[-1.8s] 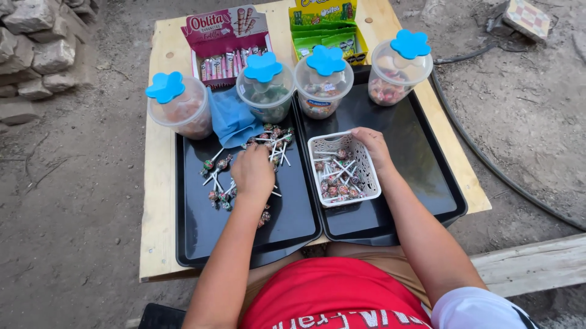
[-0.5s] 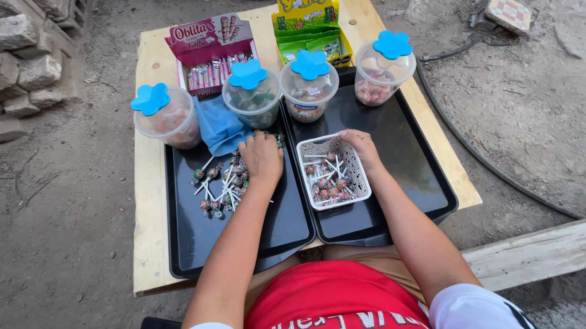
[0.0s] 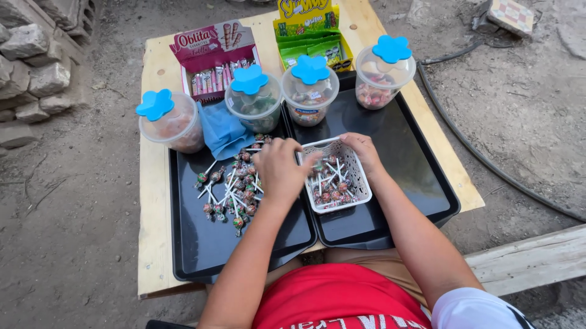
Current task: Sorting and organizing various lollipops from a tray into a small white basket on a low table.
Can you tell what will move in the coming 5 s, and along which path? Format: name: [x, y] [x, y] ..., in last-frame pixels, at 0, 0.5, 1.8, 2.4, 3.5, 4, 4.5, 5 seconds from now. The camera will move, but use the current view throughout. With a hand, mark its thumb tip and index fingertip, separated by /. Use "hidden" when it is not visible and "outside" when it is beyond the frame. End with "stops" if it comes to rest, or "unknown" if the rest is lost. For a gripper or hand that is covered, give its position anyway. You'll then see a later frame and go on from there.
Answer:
left hand: [317, 158]/[299, 154] [276, 164]/[272, 159] [267, 161]/[264, 147] [289, 149]/[290, 144] [265, 144]/[266, 136] [281, 144]/[279, 135] [332, 161]/[331, 159] [270, 157]/[266, 152]

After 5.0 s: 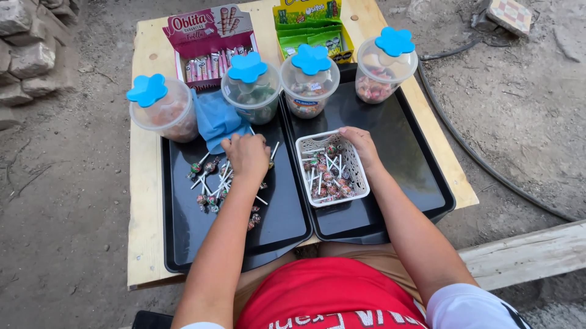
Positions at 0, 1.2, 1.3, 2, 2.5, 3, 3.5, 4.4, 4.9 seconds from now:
left hand: [266, 149]/[262, 144] [281, 156]/[277, 146] [279, 159]/[276, 155] [310, 158]/[313, 164] [259, 179]/[260, 173] [268, 191]/[269, 185] [346, 179]/[349, 180] [256, 162]/[248, 154] [251, 141]/[254, 146]

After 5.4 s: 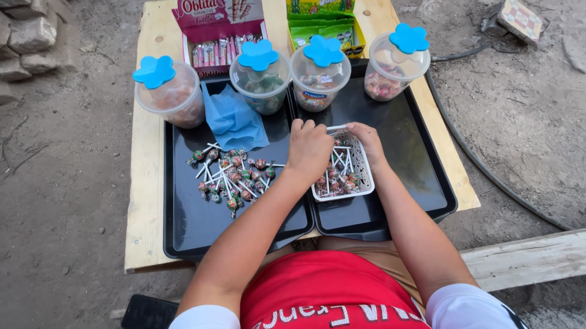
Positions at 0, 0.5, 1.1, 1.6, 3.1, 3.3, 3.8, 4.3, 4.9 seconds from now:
left hand: [325, 145]/[325, 148] [259, 165]/[262, 169] [330, 186]/[327, 187] [275, 167]/[271, 159] [307, 147]/[309, 140] [337, 160]/[339, 158] [237, 157]/[235, 161] [339, 147]/[326, 148] [231, 157]/[233, 149]

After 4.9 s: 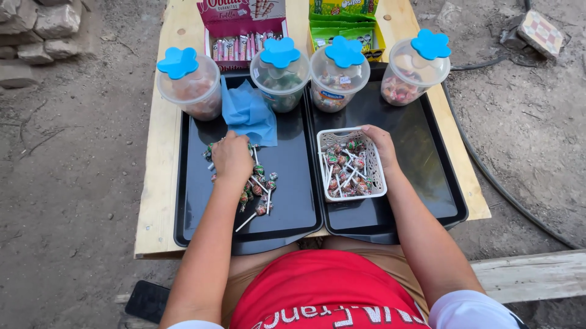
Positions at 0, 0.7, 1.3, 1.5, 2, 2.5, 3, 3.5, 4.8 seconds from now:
green wrapped lollipop: [211, 150] [211, 150] [211, 150] [211, 150] [211, 150] [221, 139] [352, 136] hidden hidden
dark wrapped lollipop: [228, 148] [228, 148] [225, 139] [248, 137] hidden hidden hidden hidden hidden
left hand: [244, 152]/[247, 144] [355, 177]/[358, 179] [230, 150]/[227, 143] [251, 141]/[249, 128] [346, 151]/[353, 153] [217, 151]/[222, 142] [331, 145]/[346, 138] [280, 147]/[288, 141] [280, 166]/[285, 164]

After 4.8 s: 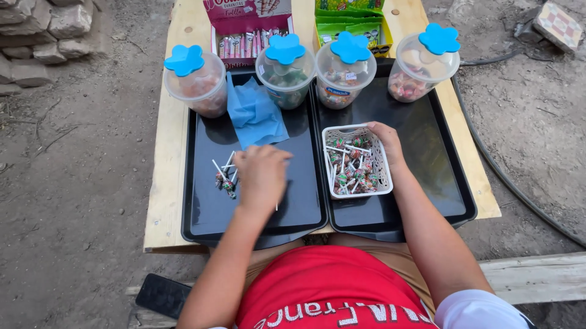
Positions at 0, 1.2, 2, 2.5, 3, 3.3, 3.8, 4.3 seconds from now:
left hand: [285, 161]/[290, 159] [289, 156]/[302, 149] [365, 141]/[367, 129] [256, 141]/[258, 132] [281, 138]/[277, 128] [364, 166]/[361, 158] [262, 179]/[263, 173] [267, 176]/[263, 171]

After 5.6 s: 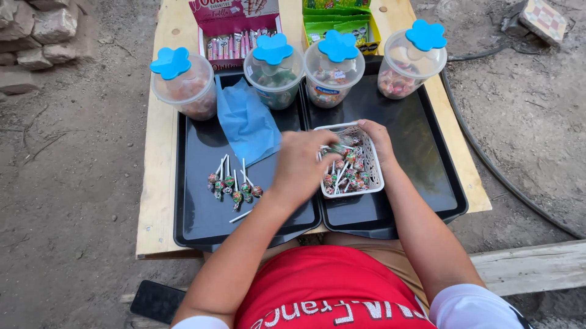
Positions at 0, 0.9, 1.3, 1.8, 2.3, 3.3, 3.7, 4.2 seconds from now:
red wrapped lollipop: [242, 217] [242, 217] [242, 217] [242, 217] [242, 217] [242, 217] [262, 207] [278, 199]
orange wrapped lollipop: [257, 191] [257, 191] [257, 191] [257, 191] [281, 162] hidden hidden hidden
green wrapped lollipop: [237, 196] [237, 196] [237, 196] [237, 196] [236, 188] [234, 175] [282, 148] hidden
left hand: [342, 155]/[339, 139] [248, 193]/[251, 184] [313, 165]/[308, 152] [324, 152]/[332, 147] [281, 167]/[280, 160] [236, 183]/[234, 177] [287, 154]/[283, 151] [273, 200]/[272, 185]

